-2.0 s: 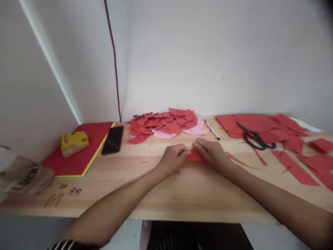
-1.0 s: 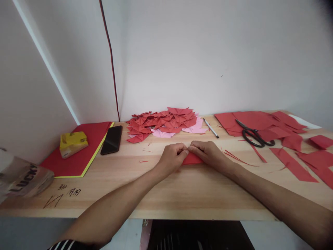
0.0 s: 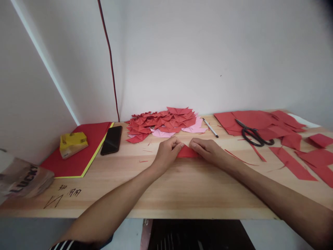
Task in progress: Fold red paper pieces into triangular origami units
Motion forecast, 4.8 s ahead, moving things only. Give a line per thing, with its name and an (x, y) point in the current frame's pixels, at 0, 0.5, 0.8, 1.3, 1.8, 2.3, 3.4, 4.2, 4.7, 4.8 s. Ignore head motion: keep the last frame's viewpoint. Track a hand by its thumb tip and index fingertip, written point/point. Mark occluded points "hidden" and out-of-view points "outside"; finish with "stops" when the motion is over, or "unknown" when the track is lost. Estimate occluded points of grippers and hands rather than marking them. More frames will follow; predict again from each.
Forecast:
folded red paper piece: (187, 152) (190, 152) (192, 154) (195, 151) (196, 152) (192, 158) (193, 154) (187, 145) stops
left hand: (184, 145)/(181, 149) (185, 148)/(185, 155) (189, 150)/(182, 157) (189, 151)/(183, 160) (190, 153)/(186, 159) (190, 152)/(183, 159) (189, 150)/(186, 157) (183, 143)/(181, 149) stops
right hand: (191, 145)/(197, 153) (191, 145)/(195, 152) (191, 144)/(198, 152) (194, 141)/(203, 149) (194, 142)/(203, 150) (189, 147)/(197, 155) (191, 144)/(199, 152) (195, 139)/(205, 152) (193, 142)/(201, 152) (193, 143)/(200, 153)

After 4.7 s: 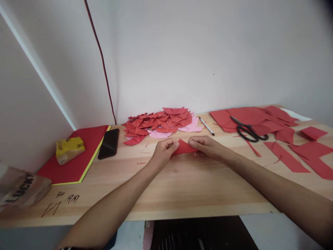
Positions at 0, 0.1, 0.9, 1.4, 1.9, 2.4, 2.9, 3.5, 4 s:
folded red paper piece: (185, 147) (184, 147) (185, 149) (186, 153) (186, 151) (177, 139) (176, 141) (178, 143) (179, 144)
left hand: (181, 143)/(179, 150) (181, 142)/(179, 149) (182, 143)/(180, 150) (186, 147)/(179, 157) (184, 152)/(183, 157) (180, 144)/(179, 148) (181, 145)/(181, 148) (182, 145)/(187, 146) (188, 149)/(188, 145)
right hand: (189, 141)/(197, 151) (189, 142)/(197, 151) (187, 146)/(188, 150) (187, 147)/(186, 148) (187, 146)/(187, 147) (185, 152)/(177, 150) (185, 149)/(182, 150) (186, 143)/(190, 146) (186, 142)/(190, 146)

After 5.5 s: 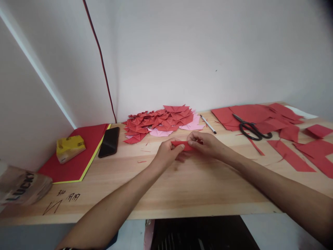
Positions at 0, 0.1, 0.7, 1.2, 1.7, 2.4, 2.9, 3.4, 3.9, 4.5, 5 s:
left hand: (184, 145)/(185, 145) (181, 143)/(180, 141) (186, 154)/(186, 156) (181, 158)/(184, 159) (181, 160)/(188, 155) (183, 160)/(188, 156) (180, 159)/(186, 159) (180, 161)/(183, 161) stops
right hand: (190, 142)/(191, 145) (189, 144)/(191, 147) (191, 144)/(191, 147) (190, 145)/(190, 145) (198, 144)/(198, 147) (196, 160)/(188, 157) (199, 159)/(194, 154) (197, 161)/(193, 152) (196, 163)/(190, 152) (193, 151)/(199, 153) (189, 153)/(199, 156)

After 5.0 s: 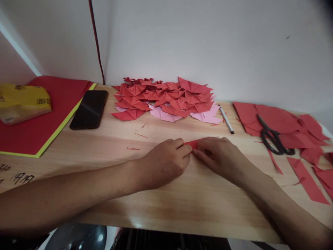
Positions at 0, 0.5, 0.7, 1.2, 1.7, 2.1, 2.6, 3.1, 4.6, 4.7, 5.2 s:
left hand: (184, 161)/(185, 160) (183, 160)/(182, 161) (183, 160)/(184, 161) (183, 160)/(185, 160) (183, 160)/(181, 162) (184, 161)/(183, 163) (182, 157)/(180, 158) (180, 150)/(179, 152) (183, 149)/(179, 153) (182, 149)/(179, 153) (180, 149)/(179, 153)
right hand: (197, 151)/(209, 158) (208, 147)/(221, 155) (202, 147)/(216, 158) (199, 152)/(216, 162) (208, 149)/(225, 158) (212, 147)/(229, 154) (214, 140)/(224, 150) (203, 146)/(206, 145) (197, 148)/(202, 154) stops

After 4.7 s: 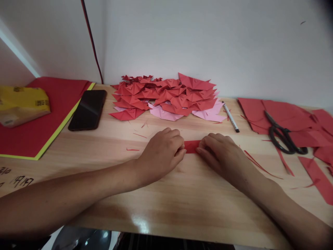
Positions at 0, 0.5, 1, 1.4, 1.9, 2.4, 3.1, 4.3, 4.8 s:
folded red paper piece: (191, 147) (190, 146) (190, 146) (190, 147) (190, 146) (189, 147) (189, 147) (186, 150) (185, 152)
left hand: (183, 149)/(180, 154) (181, 149)/(180, 154) (180, 149)/(182, 154) (179, 149)/(179, 154) (180, 149)/(178, 152) (179, 147)/(178, 153) (179, 149)/(177, 153) (175, 167)/(183, 159) (173, 170)/(180, 163)
right hand: (198, 148)/(203, 154) (198, 148)/(204, 154) (198, 147)/(204, 153) (198, 148)/(203, 153) (198, 148)/(204, 153) (199, 148)/(200, 149) (201, 160)/(190, 156) (198, 169)/(187, 160) (208, 168)/(197, 167)

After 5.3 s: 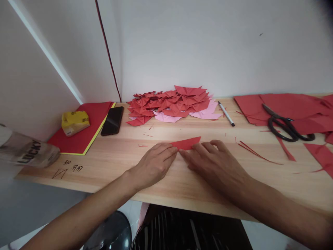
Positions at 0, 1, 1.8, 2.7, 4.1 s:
folded red paper piece: (183, 144) (181, 145) (184, 147) (195, 142) (192, 149)
left hand: (173, 158)/(181, 154) (175, 157)/(177, 157) (173, 158)/(175, 158) (172, 158)/(180, 154) (180, 170)/(186, 153)
right hand: (197, 158)/(184, 153) (180, 148)/(193, 154) (192, 146)/(202, 152) (197, 165)/(191, 144) (202, 162)/(198, 141)

